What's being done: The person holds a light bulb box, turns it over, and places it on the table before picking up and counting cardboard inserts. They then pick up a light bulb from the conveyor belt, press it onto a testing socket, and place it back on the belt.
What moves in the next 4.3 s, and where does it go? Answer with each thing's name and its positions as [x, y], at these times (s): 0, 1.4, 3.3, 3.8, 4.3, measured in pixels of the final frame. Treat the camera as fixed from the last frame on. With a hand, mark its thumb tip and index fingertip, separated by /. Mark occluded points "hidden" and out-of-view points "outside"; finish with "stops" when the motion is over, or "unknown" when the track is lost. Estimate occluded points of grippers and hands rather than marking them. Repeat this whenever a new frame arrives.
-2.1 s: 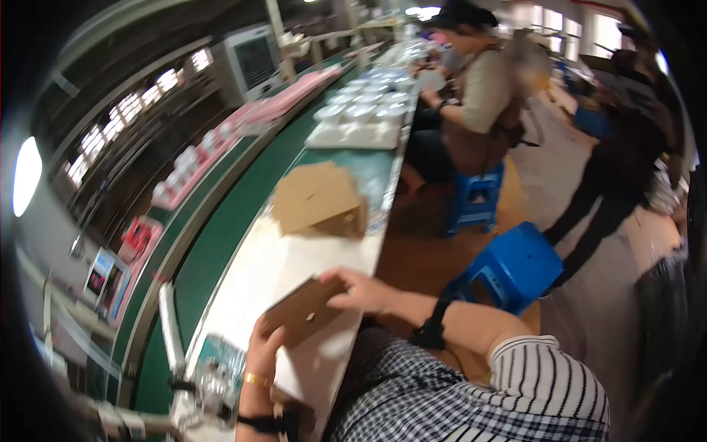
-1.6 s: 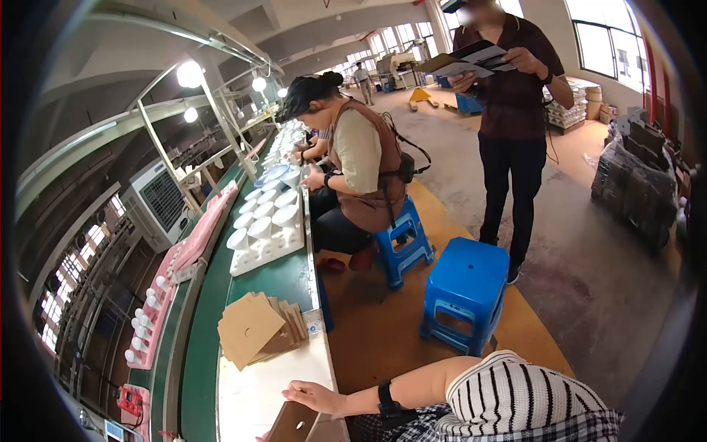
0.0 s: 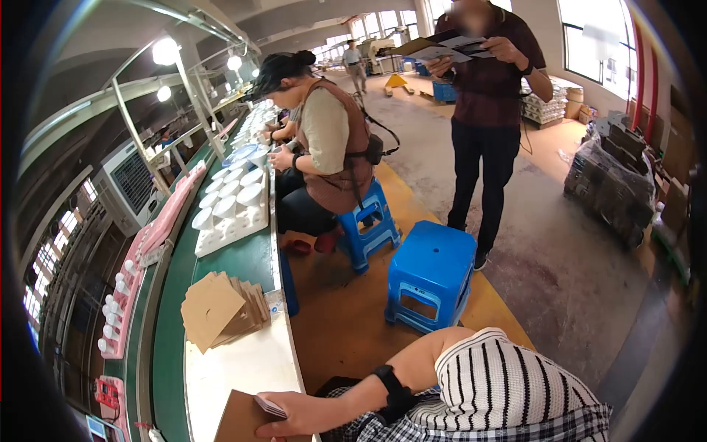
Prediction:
wide white LED light bulb: [251, 197] [251, 197] [251, 197] [229, 201] [198, 207]

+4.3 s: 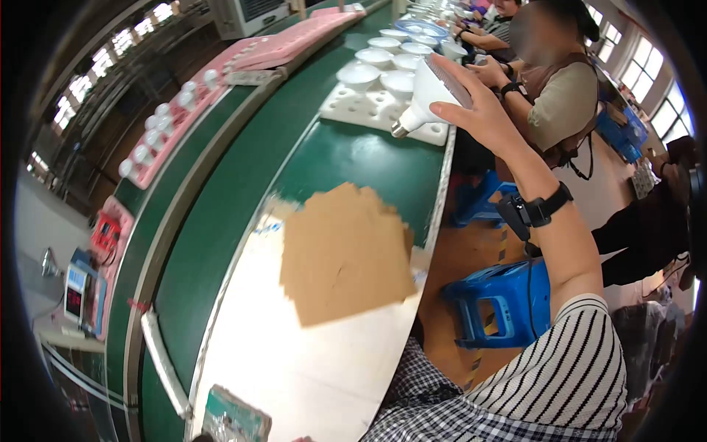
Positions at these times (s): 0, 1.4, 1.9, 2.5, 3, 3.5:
wide white LED light bulb: [433, 93] [226, 330] [227, 336] [225, 345] stops
left hand: outside/[304, 441] outside unknown
right hand: [437, 107]/[440, 62] outside stops

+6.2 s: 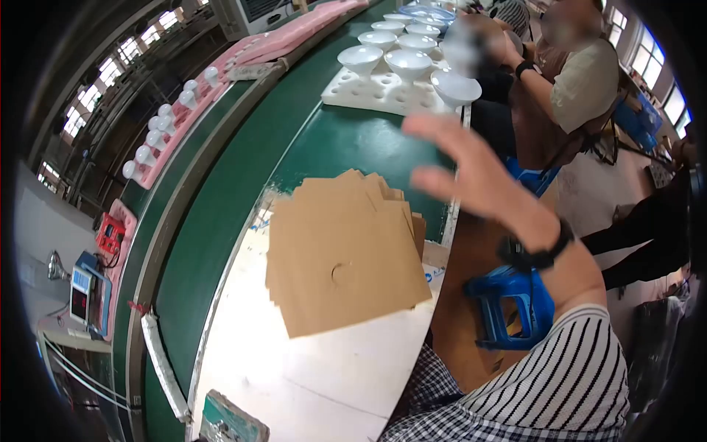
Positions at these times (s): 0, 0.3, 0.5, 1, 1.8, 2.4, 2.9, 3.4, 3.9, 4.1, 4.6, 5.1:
bunch of brown cardboard inserts: [342, 265] [342, 265] [326, 258] [306, 244] outside outside outside outside outside outside outside outside

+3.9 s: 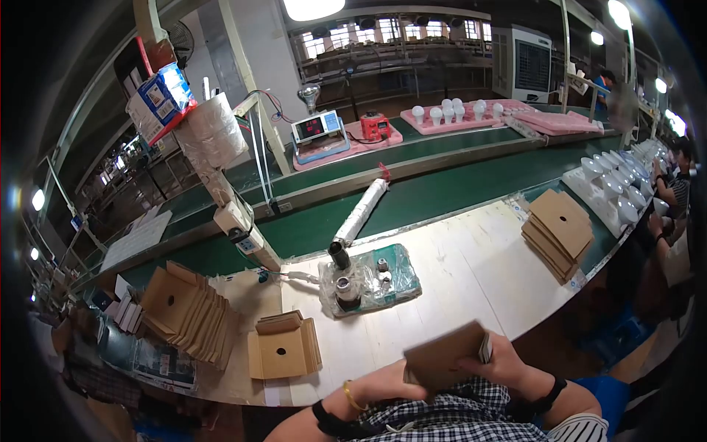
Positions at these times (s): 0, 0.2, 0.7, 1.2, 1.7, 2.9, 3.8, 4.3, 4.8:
bunch of brown cardboard inserts: [446, 357] [437, 387] [448, 380] [458, 377] [463, 333] [266, 340] [359, 323] [359, 323] hidden
bunch of brown cardboard inserts: [561, 219] [561, 219] [561, 219] [561, 219] [561, 219] [563, 220] [569, 216] [573, 212] [577, 210]
left hand: [418, 382]/[444, 354] [412, 374]/[450, 361] [442, 397]/[449, 374] [451, 386]/[455, 370] [434, 365]/[435, 326] [243, 326]/[248, 320] [358, 340]/[360, 325] [405, 357]/[414, 347] [408, 363]/[416, 354]
right hand: [461, 360]/[463, 342] [453, 388]/[447, 365] [457, 390]/[441, 373] [463, 387]/[440, 371] [465, 335]/[464, 322] [575, 252]/[582, 224] [583, 251]/[588, 232] [591, 240]/[595, 229] [598, 237]/[599, 225]

